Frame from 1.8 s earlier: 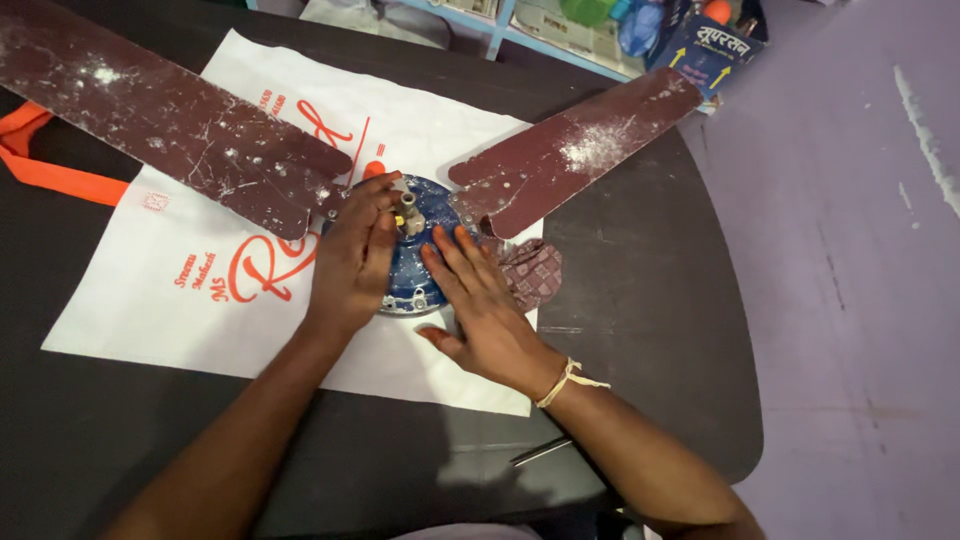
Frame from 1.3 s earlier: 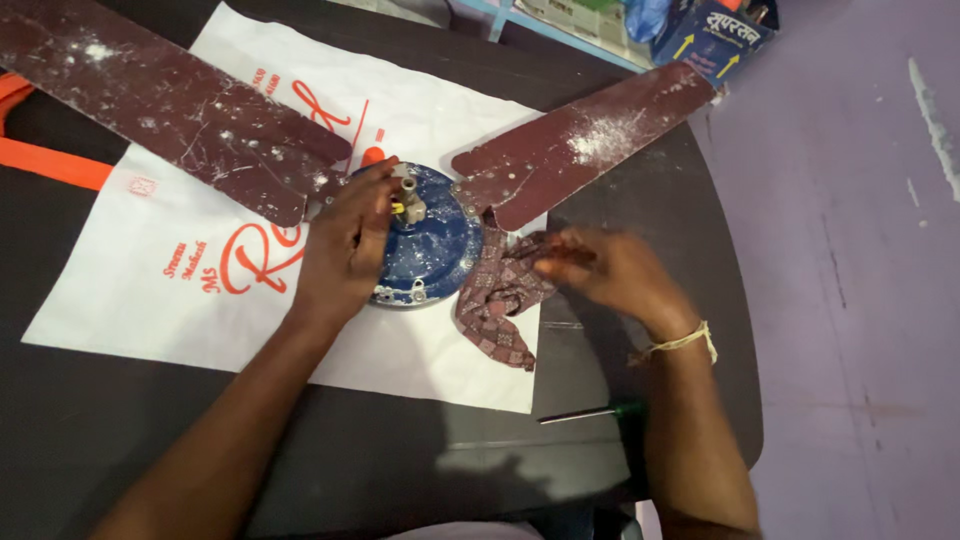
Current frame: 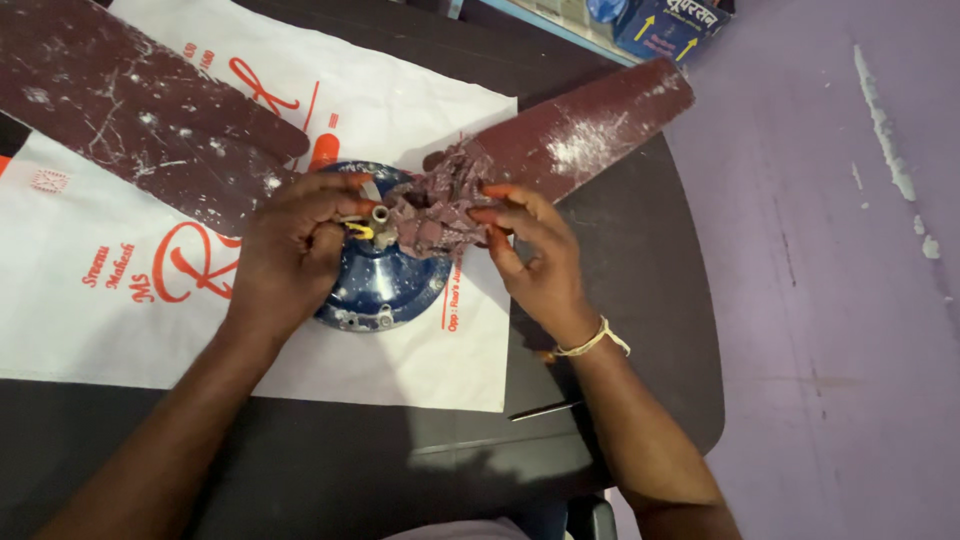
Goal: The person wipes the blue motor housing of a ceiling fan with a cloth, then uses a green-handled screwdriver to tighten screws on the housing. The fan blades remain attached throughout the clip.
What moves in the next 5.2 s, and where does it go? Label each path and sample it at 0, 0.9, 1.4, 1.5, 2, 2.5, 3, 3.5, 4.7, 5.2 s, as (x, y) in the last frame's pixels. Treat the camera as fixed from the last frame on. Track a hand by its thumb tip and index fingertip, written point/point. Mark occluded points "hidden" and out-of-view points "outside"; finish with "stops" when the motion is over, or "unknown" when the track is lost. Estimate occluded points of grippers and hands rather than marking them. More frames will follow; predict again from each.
ceiling fan with blue motor housing and maroon blades: (375, 245) (372, 257) (375, 253) (375, 256) (379, 255) (386, 254) (381, 254) (385, 254) (352, 270) (352, 270)
maroon checked cloth: (442, 207) (429, 244) (442, 204) (434, 211) (436, 238) (406, 302) (456, 274) (402, 329) (465, 341) (465, 341)
green-handled screwdriver: (571, 403) (571, 403) (571, 403) (571, 403) (571, 403) (571, 403) (571, 403) (571, 403) (569, 389) (546, 358)
left hand: (325, 230)/(368, 209) (374, 211)/(379, 196) (386, 221)/(381, 197) (383, 217)/(381, 195) (382, 217)/(379, 198) (377, 216)/(378, 196) (371, 207)/(377, 194) (375, 213)/(373, 197) (387, 207)/(374, 171) (365, 200)/(355, 199)
right hand: (491, 234)/(479, 217) (423, 280)/(411, 263) (456, 238)/(456, 222) (449, 249)/(449, 235) (434, 263)/(437, 253) (428, 338)/(416, 330) (447, 257)/(457, 217) (397, 362)/(376, 347) (557, 402)/(560, 352) (549, 362)/(535, 334)

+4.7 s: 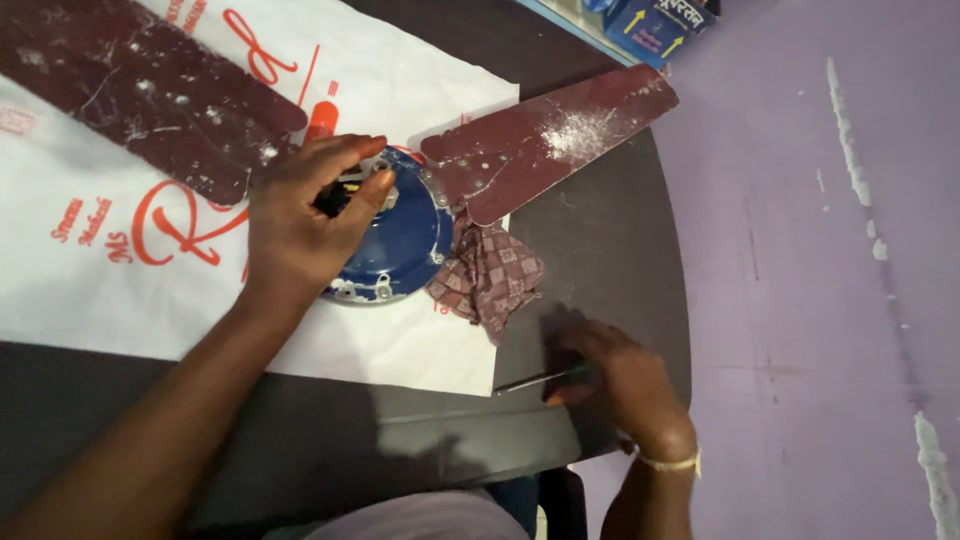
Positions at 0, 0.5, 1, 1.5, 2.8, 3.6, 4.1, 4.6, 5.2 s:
green-handled screwdriver: (570, 372) (550, 331) (400, 256) (431, 267) (366, 282) (390, 280) (390, 265) (386, 264) (333, 254)
left hand: (390, 177)/(377, 142) (370, 158)/(359, 159) (437, 287)/(442, 269) (411, 273)/(414, 254) (406, 273)/(410, 254) (398, 266)/(407, 253) (421, 289)/(428, 280) (419, 283)/(421, 267) (417, 293)/(395, 279)
right hand: (556, 393)/(559, 341) (551, 337)/(537, 307) (456, 266)/(466, 204) (446, 223)/(430, 161) (437, 232)/(434, 184) (436, 224)/(428, 176) (454, 238)/(423, 217) (417, 289)/(426, 211) (416, 260)/(411, 214)

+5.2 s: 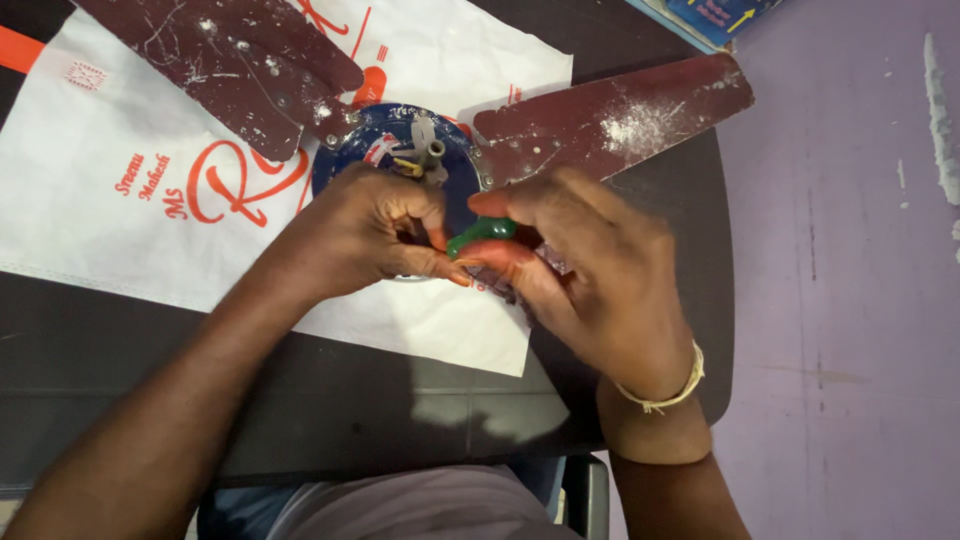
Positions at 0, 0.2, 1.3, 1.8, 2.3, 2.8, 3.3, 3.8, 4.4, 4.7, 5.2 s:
ceiling fan with blue motor housing and maroon blades: (401, 189) (401, 189) (401, 189) (401, 189) (401, 189) (401, 189) (402, 189) (406, 182) (397, 167) (399, 160) (403, 183)
green-handled screwdriver: (462, 243) (474, 238) (478, 246) (475, 232) (469, 247) (476, 234) (445, 216) (475, 205) (451, 202) (456, 173) (483, 232)
left hand: (457, 275)/(436, 258) (456, 260)/(462, 249) (443, 250)/(454, 249) (451, 246)/(466, 248) (456, 260)/(473, 252) (447, 253)/(458, 257) (435, 241)/(449, 252) (452, 236)/(455, 245) (418, 240)/(444, 257) (430, 241)/(447, 248) (440, 251)/(445, 236)
right hand: (472, 244)/(476, 196) (556, 239)/(488, 202) (552, 262)/(481, 223) (500, 224)/(501, 186) (476, 229)/(533, 226) (478, 191)/(545, 212) (469, 207)/(483, 149) (487, 160)/(536, 161) (475, 191)/(481, 157) (489, 158)/(475, 125) (478, 234)/(457, 162)

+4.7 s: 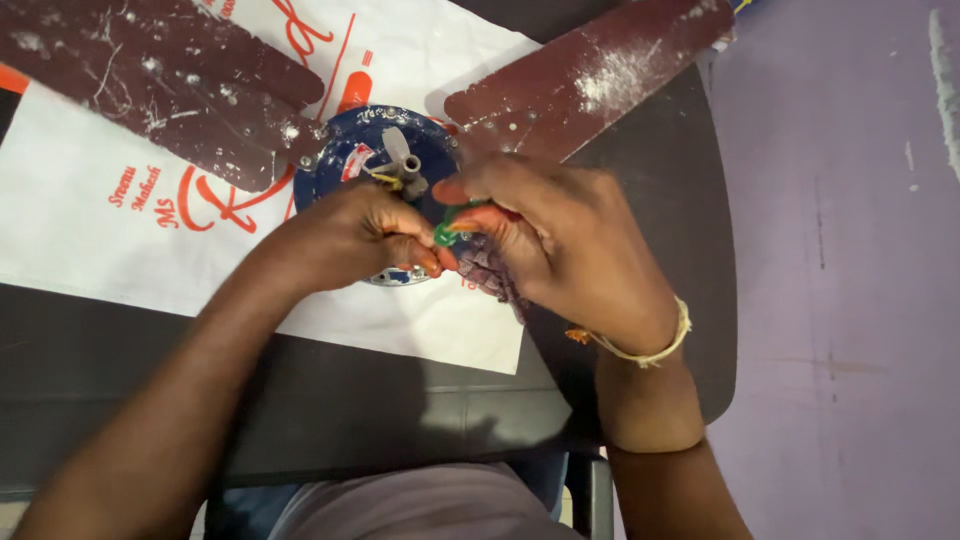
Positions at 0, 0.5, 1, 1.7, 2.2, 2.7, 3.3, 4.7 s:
ceiling fan with blue motor housing and maroon blades: (382, 192) (398, 222) (401, 230) (406, 235) (403, 251) (403, 237) stops
green-handled screwdriver: (447, 234) (479, 271) (476, 270) (455, 285) (475, 307) (476, 298) (470, 318) (472, 313)
left hand: (426, 256)/(443, 259) (437, 265)/(440, 248) (438, 273)/(424, 260) (432, 276)/(418, 265) (449, 286)/(430, 269) (437, 280)/(433, 265) (425, 281)/(436, 262) (414, 284)/(426, 267)
right hand: (475, 210)/(458, 188) (475, 271)/(446, 217) (475, 262)/(510, 218) (469, 289)/(487, 229) (489, 299)/(479, 260) (487, 283)/(458, 261) (485, 312)/(452, 310) (488, 300)/(472, 284)

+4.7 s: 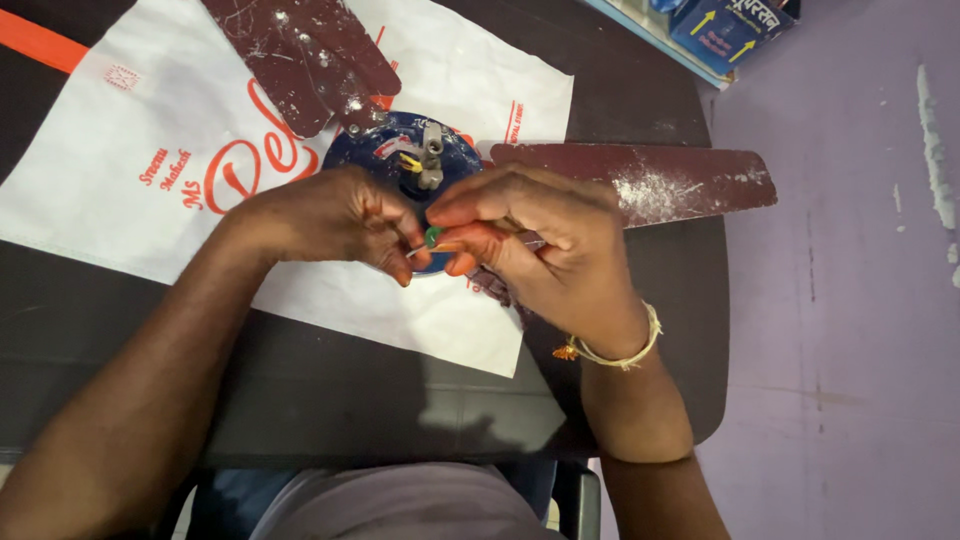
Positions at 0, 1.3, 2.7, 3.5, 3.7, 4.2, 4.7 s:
green-handled screwdriver: (435, 237) (440, 233) (414, 239) (425, 232) (424, 239) (424, 242) (418, 222)
left hand: (403, 263)/(421, 255) (414, 258)/(427, 248) (403, 271)/(402, 254) (411, 270)/(413, 256) (412, 270)/(427, 259) (419, 281)/(422, 261) (411, 266)/(415, 252)
right hand: (455, 226)/(447, 211) (465, 229)/(484, 201) (419, 262)/(442, 192) (426, 237)/(425, 175) (454, 232)/(424, 183) (427, 261)/(432, 174) (428, 228)/(438, 156)

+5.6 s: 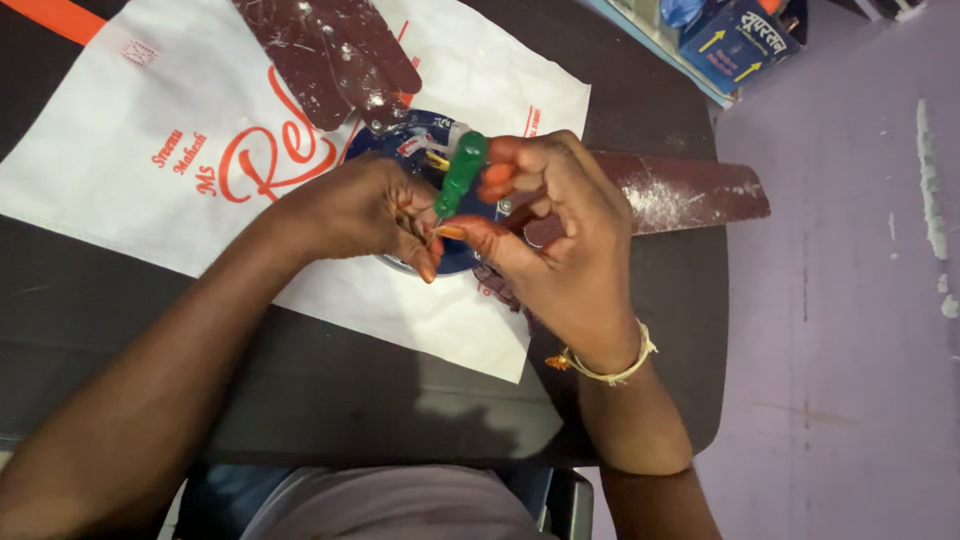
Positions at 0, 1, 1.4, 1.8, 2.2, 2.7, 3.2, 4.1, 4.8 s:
ceiling fan with blue motor housing and maroon blades: (422, 191) (415, 186) (431, 189) (459, 194) (451, 193) (457, 189) (460, 185) (462, 189) (477, 207)
green-handled screwdriver: (447, 204) (542, 191) (547, 200) (549, 210) (564, 209) (565, 204) (561, 204) (551, 194) (596, 219)
left hand: (433, 268)/(438, 253) (413, 267)/(458, 241) (395, 241)/(437, 233) (400, 265)/(416, 241) (413, 274)/(444, 248) (421, 278)/(421, 261) (422, 281)/(421, 257) (404, 270)/(422, 253) (371, 298)/(375, 284)
right hand: (450, 219)/(490, 153) (578, 167)/(625, 144) (563, 177)/(605, 132) (522, 217)/(587, 197) (540, 214)/(587, 163) (539, 208)/(592, 157) (538, 211)/(602, 184) (577, 189)/(614, 173) (605, 215)/(672, 190)

